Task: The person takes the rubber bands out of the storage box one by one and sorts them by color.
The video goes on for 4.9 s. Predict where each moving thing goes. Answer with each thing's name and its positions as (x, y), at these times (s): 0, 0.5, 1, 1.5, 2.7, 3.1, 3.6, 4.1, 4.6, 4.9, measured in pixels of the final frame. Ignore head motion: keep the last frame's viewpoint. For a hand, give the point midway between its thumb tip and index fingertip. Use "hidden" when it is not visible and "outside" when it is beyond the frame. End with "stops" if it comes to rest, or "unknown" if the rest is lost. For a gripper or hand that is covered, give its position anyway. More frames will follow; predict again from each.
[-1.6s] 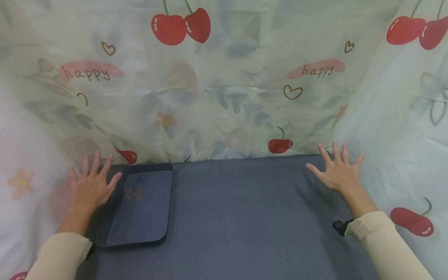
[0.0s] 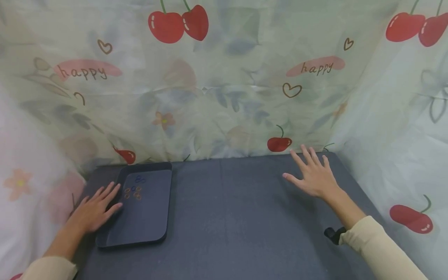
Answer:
dark rectangular tray: (137, 205) (137, 205) (138, 205) (150, 205) (176, 206) (182, 207) stops
left hand: (126, 192) (123, 196) (124, 197) (134, 197) (158, 199) (163, 200) stops
right hand: (285, 162) (273, 165) (259, 170) unknown

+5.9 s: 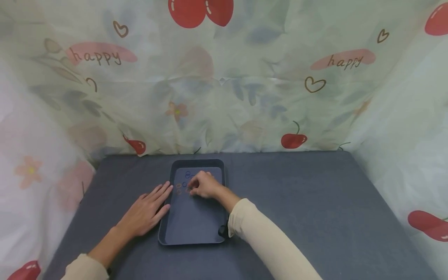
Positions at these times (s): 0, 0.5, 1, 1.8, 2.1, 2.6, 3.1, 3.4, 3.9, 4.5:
orange rubber band: (191, 194) (192, 194) (191, 192) (198, 181) (214, 171) (241, 170) (253, 176) (253, 181) (248, 182) (247, 182)
right hand: (191, 188) (191, 188) (191, 190) (198, 177) (213, 168) (238, 166) (251, 171) (251, 176) (247, 179) (246, 180)

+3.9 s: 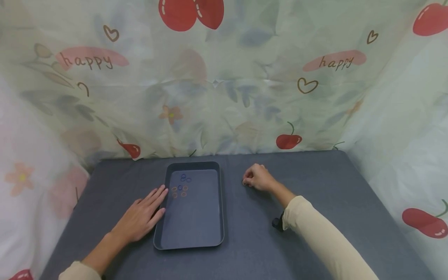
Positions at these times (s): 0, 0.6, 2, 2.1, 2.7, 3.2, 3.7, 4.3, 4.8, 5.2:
orange rubber band: (185, 188) (185, 188) (185, 188) (185, 188) (185, 188) (185, 188) (185, 188) (185, 188) (187, 183) (199, 171)
right hand: (243, 180) (242, 181) (201, 172) (199, 173) (188, 180) (186, 183) (186, 183) (186, 185) (188, 179) (200, 170)

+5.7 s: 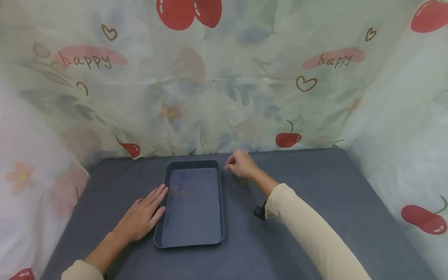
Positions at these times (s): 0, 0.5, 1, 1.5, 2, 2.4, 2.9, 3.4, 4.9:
orange rubber band: (225, 171) (238, 186) (243, 189) stops
right hand: (225, 167) (238, 182) (241, 185) (241, 184) (238, 176) (226, 170) (205, 173) (191, 179) (184, 189)

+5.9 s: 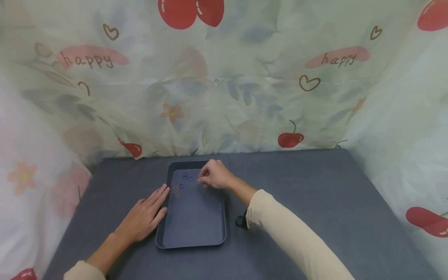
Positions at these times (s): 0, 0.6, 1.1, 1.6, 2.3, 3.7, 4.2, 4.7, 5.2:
orange rubber band: (199, 183) (213, 178) (234, 180) (244, 191) (246, 194) stops
right hand: (199, 179) (214, 173) (233, 176) (243, 187) (245, 190) (221, 175) (202, 176) (187, 181) (182, 186)

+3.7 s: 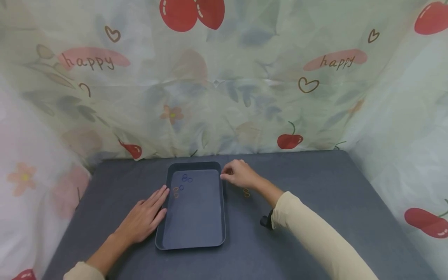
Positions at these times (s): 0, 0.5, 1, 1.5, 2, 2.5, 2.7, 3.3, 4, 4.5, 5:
orange rubber band: (176, 195) (176, 195) (176, 195) (176, 195) (176, 195) (176, 194) (176, 193) (176, 194) (188, 186) (209, 181) (226, 183)
right hand: (221, 176) (202, 177) (187, 182) (182, 187) (178, 189) (176, 189) (176, 189) (177, 191) (189, 182) (209, 178) (225, 178)

